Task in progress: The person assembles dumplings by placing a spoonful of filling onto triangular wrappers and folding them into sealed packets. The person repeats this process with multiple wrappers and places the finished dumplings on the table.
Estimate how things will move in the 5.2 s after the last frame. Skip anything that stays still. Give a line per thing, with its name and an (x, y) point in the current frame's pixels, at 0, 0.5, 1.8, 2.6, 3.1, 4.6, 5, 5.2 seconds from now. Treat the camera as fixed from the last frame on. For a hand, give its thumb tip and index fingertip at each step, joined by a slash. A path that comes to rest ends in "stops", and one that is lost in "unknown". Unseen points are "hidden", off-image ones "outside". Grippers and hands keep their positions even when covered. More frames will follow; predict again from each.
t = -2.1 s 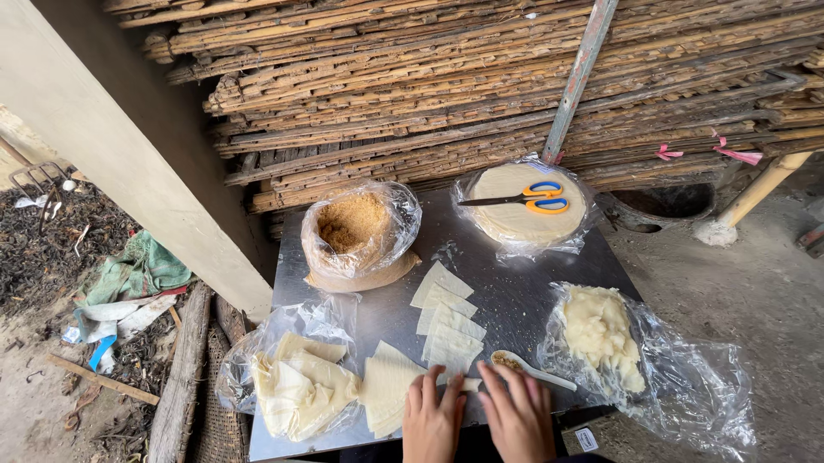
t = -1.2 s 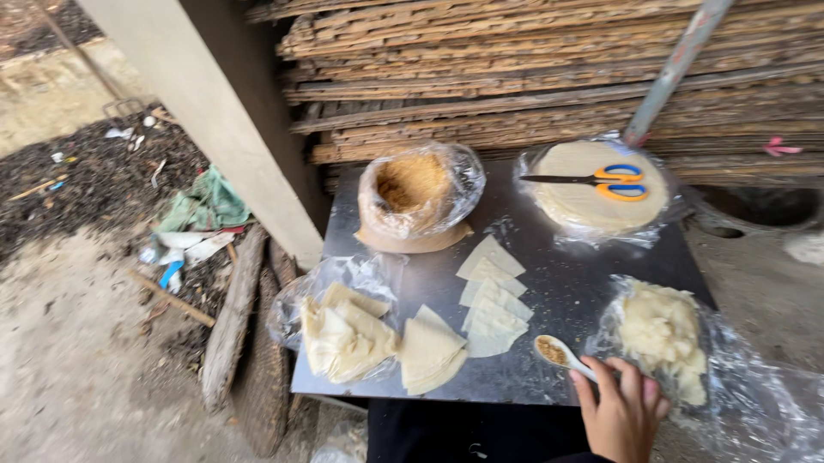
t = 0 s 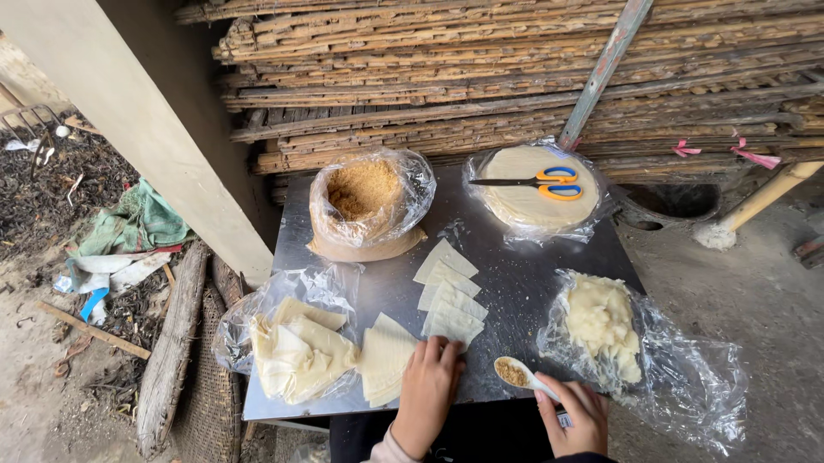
white soup spoon: (525, 377) (521, 374) (482, 375) (516, 343) stops
triangular dumpling wrapper: (452, 329) (468, 362) (465, 364) (471, 368) (462, 360) (462, 353) stops
left hand: (459, 369)/(459, 351) (456, 386)/(461, 375) (452, 405)/(458, 391) (459, 403)/(462, 387) (460, 398)/(461, 386) (458, 373)/(457, 362) (457, 367)/(454, 356) (456, 365)/(454, 354)
right hand: (539, 395)/(542, 375) (539, 391)/(538, 374) (503, 386)/(498, 368) (495, 388)/(502, 368) (472, 399)/(473, 375) (472, 377)/(466, 360) (471, 371)/(466, 353) (467, 369)/(464, 350)

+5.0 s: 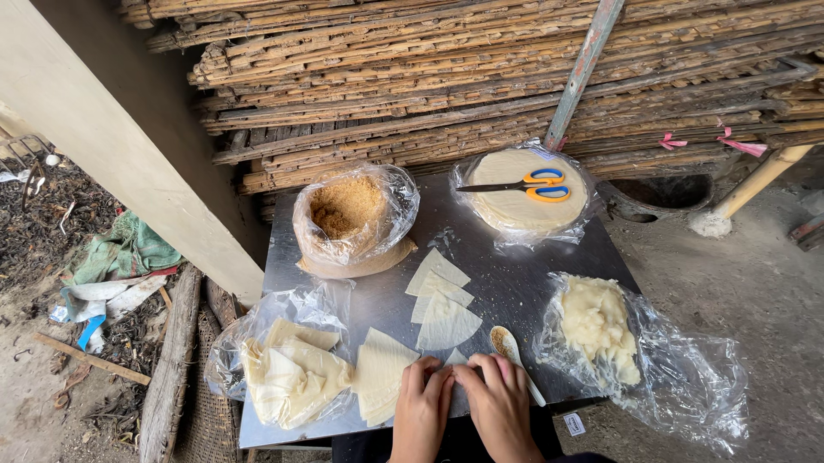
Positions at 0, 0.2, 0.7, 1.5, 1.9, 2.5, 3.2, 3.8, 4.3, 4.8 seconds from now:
white soup spoon: (511, 355) (511, 355) (511, 355) (506, 345) (505, 353) (501, 349) (363, 194) (356, 190) (360, 197) (363, 199)
triangular dumpling wrapper: (455, 361) (455, 361) (453, 361) (456, 343) outside hidden hidden hidden hidden hidden
left hand: (451, 380)/(447, 369) (450, 379)/(448, 367) (449, 378)/(448, 362) (460, 357)/(451, 329) outside outside (431, 422)/(434, 406) (444, 354)/(444, 347) (437, 353)/(440, 344) (450, 353)/(447, 348)
right hand: (465, 383)/(459, 365) (461, 382)/(457, 363) (462, 377)/(458, 356) (486, 364)/(485, 346) (514, 381)/(523, 362) (518, 364)/(521, 350) (387, 198)/(376, 189) (373, 187)/(365, 184) (374, 194)/(371, 190) (387, 195)/(381, 196)

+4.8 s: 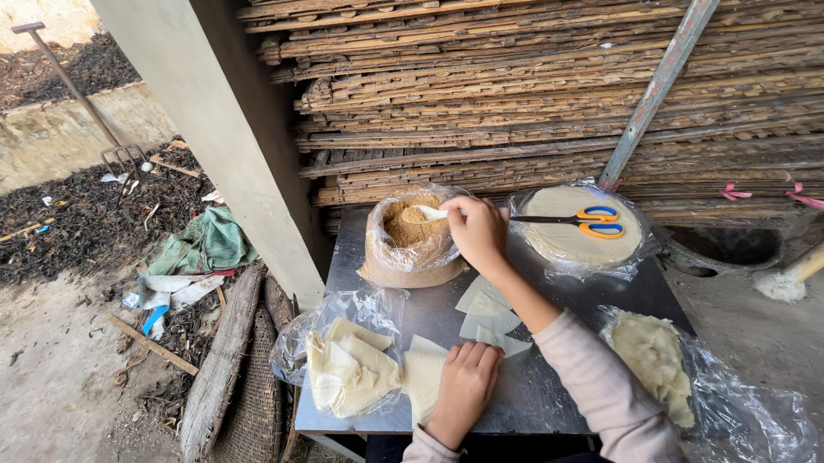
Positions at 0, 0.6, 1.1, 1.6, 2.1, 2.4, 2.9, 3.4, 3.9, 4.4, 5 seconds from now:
white soup spoon: (430, 213) (509, 389) (510, 399) (515, 399) (537, 370) stops
triangular dumpling wrapper: (502, 342) (491, 406) (486, 397) (490, 396) (494, 400) (494, 399) (486, 397) (486, 393) (485, 388) stops
left hand: (499, 363)/(497, 358) (487, 434)/(482, 432) (477, 437)/(483, 419) (479, 433)/(484, 419) (482, 429)/(484, 415) (483, 432)/(487, 410) (485, 437)/(490, 414) (484, 424)/(485, 416) (486, 413)/(482, 402) (479, 402)/(481, 396) (483, 403)/(482, 394)
right hand: (452, 212)/(445, 213) (533, 385)/(524, 383) (536, 410)/(526, 398) (539, 410)/(529, 397) (557, 385)/(553, 374) (542, 401)/(550, 383) (509, 423)/(508, 401) (501, 433)/(498, 408) (496, 404)/(495, 397) (499, 409)/(493, 396) (494, 407)/(493, 388)

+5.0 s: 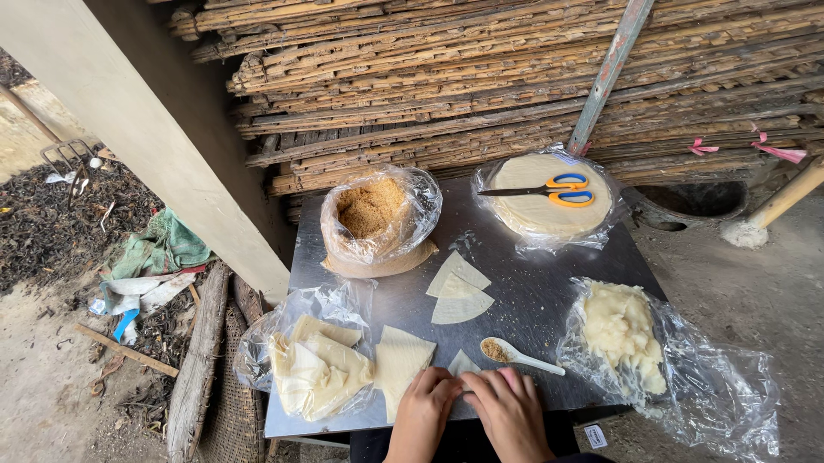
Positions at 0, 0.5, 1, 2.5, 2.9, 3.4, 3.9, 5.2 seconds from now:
white soup spoon: (515, 355) (515, 355) (515, 355) (515, 355) (506, 360) (513, 360) (507, 332) (415, 233)
triangular dumpling wrapper: (460, 304) (460, 304) (460, 304) (460, 304) (460, 304) (460, 304) (460, 304) (469, 328)
left hand: (457, 392)/(456, 383) (458, 386)/(456, 374) (456, 383)/(455, 364) (461, 387)/(460, 368) (458, 375)/(456, 354) outside outside (454, 355)/(454, 350)
right hand: (469, 396)/(467, 376) (472, 388)/(466, 372) (469, 382)/(467, 364) (474, 385)/(470, 363) (524, 382)/(531, 357) (547, 387)/(547, 376) (551, 341)/(542, 328) (448, 231)/(438, 222)

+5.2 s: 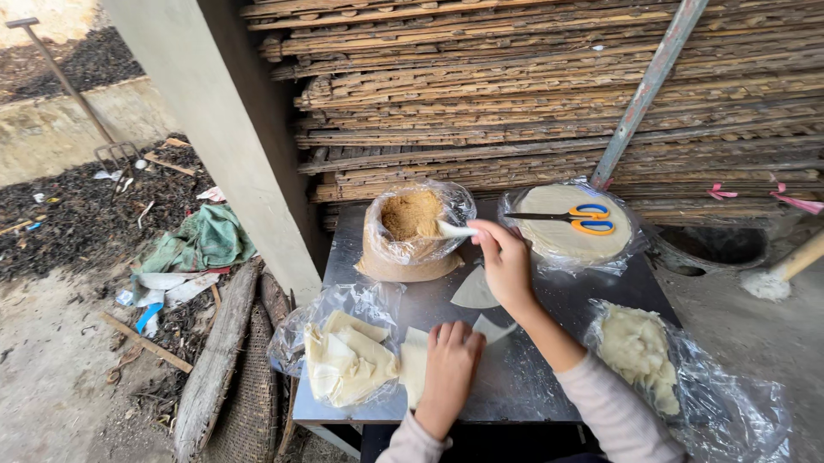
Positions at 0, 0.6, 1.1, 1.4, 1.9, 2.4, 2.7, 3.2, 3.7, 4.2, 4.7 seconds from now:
white soup spoon: (453, 231) (522, 386) (526, 387) (524, 390) (550, 368) stops
triangular dumpling wrapper: (491, 331) (498, 390) (498, 384) (499, 385) (505, 391) (503, 389) (500, 388) (493, 384) stops
left hand: (478, 347)/(479, 343) (490, 413)/(489, 404) (491, 416)/(492, 405) (492, 417)/(493, 406) (493, 415)/(489, 385) (495, 418)/(499, 401) (498, 416)/(500, 403) (491, 393)/(489, 388) (495, 404)/(492, 393) (489, 396)/(490, 390) (492, 392)/(490, 382)
right hand: (483, 232)/(473, 225) (561, 395)/(551, 383) (561, 402)/(552, 390) (565, 406)/(556, 393) (578, 392)/(575, 376) (530, 411)/(532, 397) (515, 418)/(517, 391) (508, 396)/(506, 390) (502, 393)/(506, 388) (510, 402)/(503, 387) (503, 397)/(500, 375)

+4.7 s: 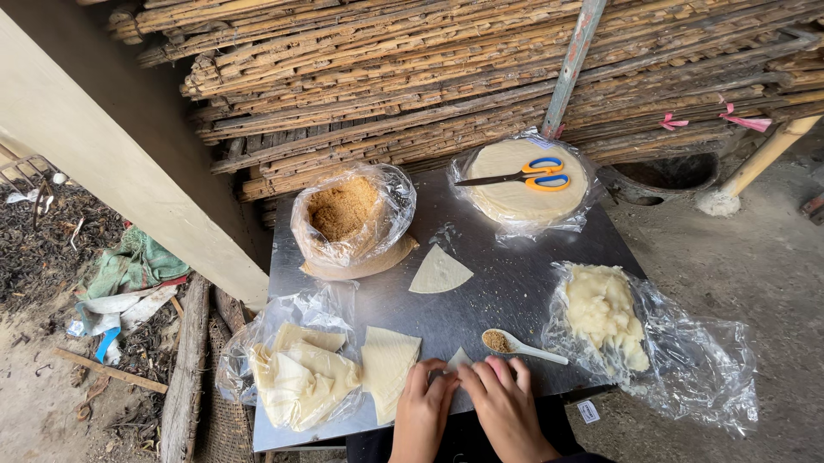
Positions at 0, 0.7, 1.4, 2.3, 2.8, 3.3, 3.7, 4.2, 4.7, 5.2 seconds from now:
white soup spoon: (516, 346) (516, 346) (516, 346) (508, 346) (504, 345) (495, 355) (515, 371) (526, 379) (528, 373) (486, 384)
triangular dumpling wrapper: (439, 273) (439, 273) (439, 273) (439, 273) (439, 273) (439, 273) (439, 273) (445, 271) (472, 378) (467, 375)
right hand: (467, 386)/(462, 363) (463, 377)/(459, 357) (467, 373)/(463, 355) (535, 366)/(540, 346) (528, 365)/(534, 358) (519, 371)/(523, 357) (541, 385)/(543, 371) (555, 393)/(555, 381) (555, 391)/(555, 376) (520, 391)/(510, 376)

